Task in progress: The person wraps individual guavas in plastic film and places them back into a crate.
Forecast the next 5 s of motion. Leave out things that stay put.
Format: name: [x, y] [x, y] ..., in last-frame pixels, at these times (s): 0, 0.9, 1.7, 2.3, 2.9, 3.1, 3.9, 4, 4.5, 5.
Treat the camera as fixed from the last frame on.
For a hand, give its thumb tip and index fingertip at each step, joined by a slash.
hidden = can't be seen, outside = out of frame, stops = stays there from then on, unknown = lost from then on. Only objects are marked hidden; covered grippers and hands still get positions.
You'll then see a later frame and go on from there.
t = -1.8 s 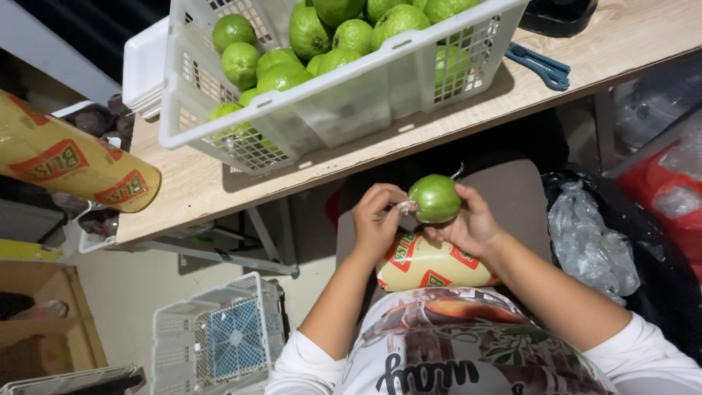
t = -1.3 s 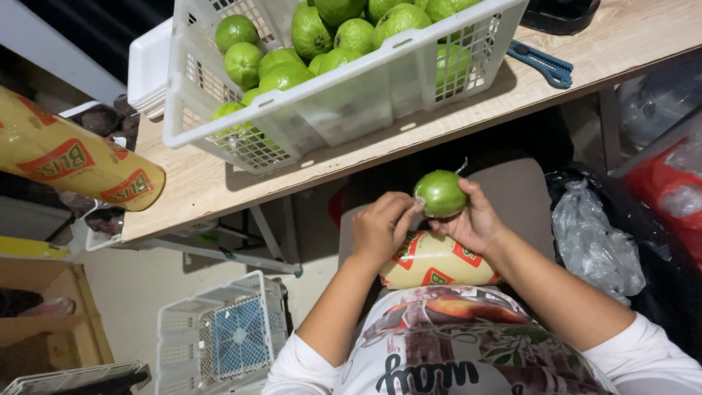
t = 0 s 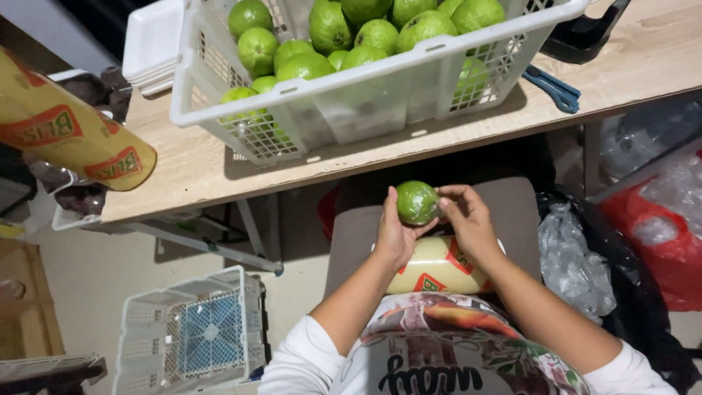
left hand: [392, 183]/[406, 191] [382, 185]/[400, 191] [383, 186]/[401, 193] [388, 187]/[395, 187] [389, 188]/[397, 189] [388, 186]/[395, 183] [387, 194]/[396, 185] [387, 194]/[395, 185] [379, 191]/[388, 185] [379, 190]/[388, 184]
right hand: [442, 199]/[442, 189] [439, 191]/[440, 191] [448, 196]/[439, 204] [433, 212]/[433, 210] [444, 207]/[445, 207] [450, 201]/[457, 204] [453, 205]/[452, 201] [448, 208]/[447, 198] [437, 207]/[440, 204] [452, 194]/[451, 184]

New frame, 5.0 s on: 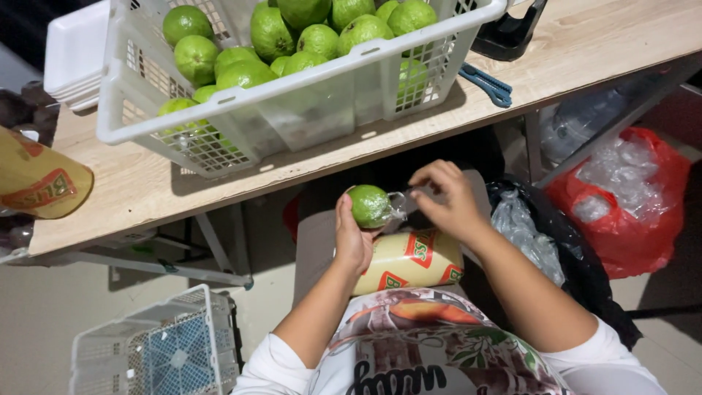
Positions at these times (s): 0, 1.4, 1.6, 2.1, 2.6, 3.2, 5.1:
left hand: [343, 195]/[352, 188] [339, 195]/[349, 193] [341, 194]/[350, 191] [341, 197]/[352, 195] [342, 196]/[353, 194] [344, 199]/[358, 199] [370, 197]/[363, 191]
right hand: [414, 193]/[413, 183] [408, 199]/[408, 198] [398, 208]/[398, 204] [402, 198]/[402, 196] [404, 203]/[404, 203] [392, 208]/[392, 209] [557, 198]/[556, 190]

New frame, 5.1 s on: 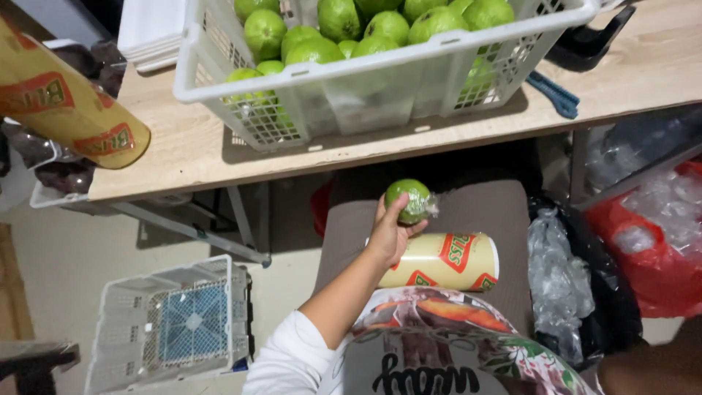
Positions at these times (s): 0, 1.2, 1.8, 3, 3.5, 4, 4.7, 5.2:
green guava wrapped in plastic film: [408, 201] [405, 201] [422, 203] [434, 226] [441, 236] [422, 218] [438, 224] [443, 224]
left hand: [405, 193]/[397, 186] [405, 194]/[393, 186] [405, 189]/[412, 182] [428, 204]/[440, 189] [434, 217]/[441, 208] [404, 192]/[413, 193] [425, 207]/[429, 194] [434, 198]/[432, 198]
right hand: [612, 218]/[612, 209] [445, 199]/[443, 188] [425, 204]/[422, 204] [445, 198]/[442, 201] [426, 205]/[426, 203] [431, 213]/[423, 183] [453, 204]/[419, 208] [460, 194]/[417, 211]

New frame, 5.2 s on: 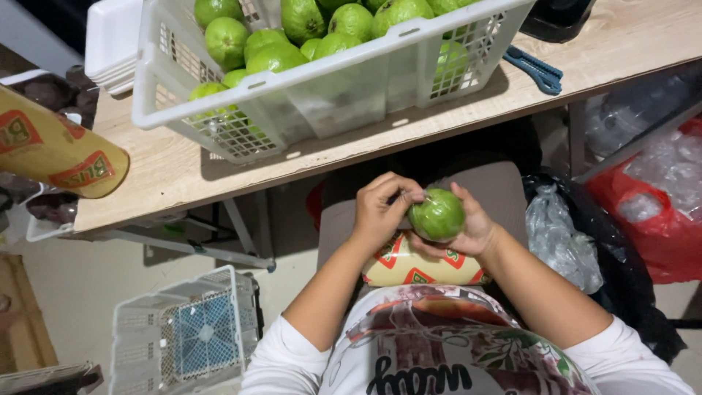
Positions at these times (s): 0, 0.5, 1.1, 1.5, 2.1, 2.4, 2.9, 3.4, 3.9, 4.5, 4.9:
green guava wrapped in plastic film: [437, 215] [431, 212] [444, 228] [448, 211] [431, 220] [432, 224] [430, 225] [427, 221] [424, 219] [420, 211] [428, 211]
left hand: [423, 189]/[421, 190] [415, 194]/[411, 193] [441, 232]/[434, 224] [442, 208]/[428, 195] [406, 202]/[445, 201] [409, 209]/[445, 205] [408, 207]/[446, 206] [405, 204]/[443, 205] [401, 201]/[439, 203] [393, 198]/[434, 201] [423, 207]/[424, 191]
right hand: [452, 182]/[410, 203] [449, 191]/[418, 197] [449, 194]/[428, 220] [463, 183]/[437, 195] [637, 23]/[639, 33] outside outside outside [609, 17]/[605, 19] [627, 40]/[629, 42] [475, 183]/[464, 156]

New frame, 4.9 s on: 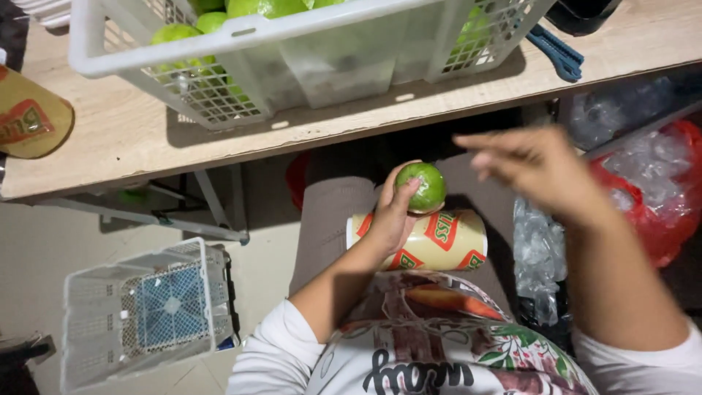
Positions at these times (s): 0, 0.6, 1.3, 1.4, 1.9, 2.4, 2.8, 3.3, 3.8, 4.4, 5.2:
green guava wrapped in plastic film: [420, 188] [418, 192] [420, 190] [425, 191] [429, 191] [419, 186] [428, 197] [435, 226] [417, 195] [444, 195] [443, 185]
left hand: [416, 183]/[417, 166] [408, 175]/[416, 163] [424, 185]/[413, 162] [427, 186]/[414, 162] [413, 190]/[403, 153] [418, 187]/[410, 165] [428, 195]/[420, 173] [434, 194]/[444, 189] [391, 171]/[400, 170] [424, 187]/[423, 178] [417, 163]/[438, 171]
right hand: [478, 161]/[468, 130] [425, 190]/[424, 171] [439, 187]/[437, 168] [439, 190]/[441, 161] [436, 178]/[423, 182] [431, 189]/[431, 159] [443, 174]/[444, 177] [432, 195]/[435, 194] [423, 199]/[425, 164] [471, 182]/[433, 179] [470, 170]/[430, 173]

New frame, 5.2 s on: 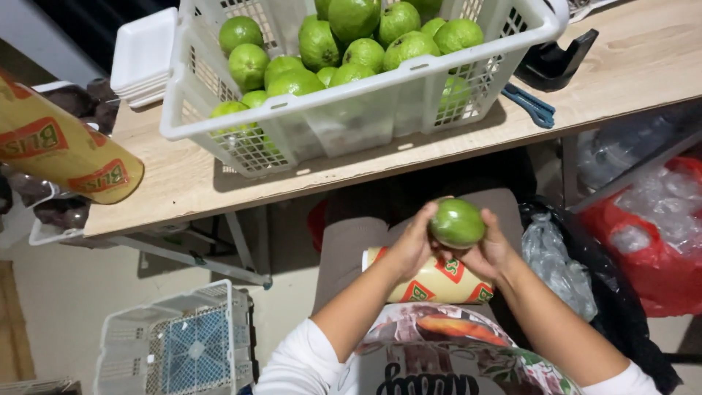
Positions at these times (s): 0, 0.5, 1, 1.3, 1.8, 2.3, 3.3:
green guava wrapped in plastic film: [456, 224] [445, 225] [443, 213] [438, 219] [437, 222] [432, 219] [439, 221]
left hand: [430, 203]/[451, 210] [422, 205]/[459, 216] [419, 194]/[460, 206] [415, 201]/[453, 211] [415, 203]/[452, 213] [410, 202]/[447, 212] [433, 214]/[434, 199]

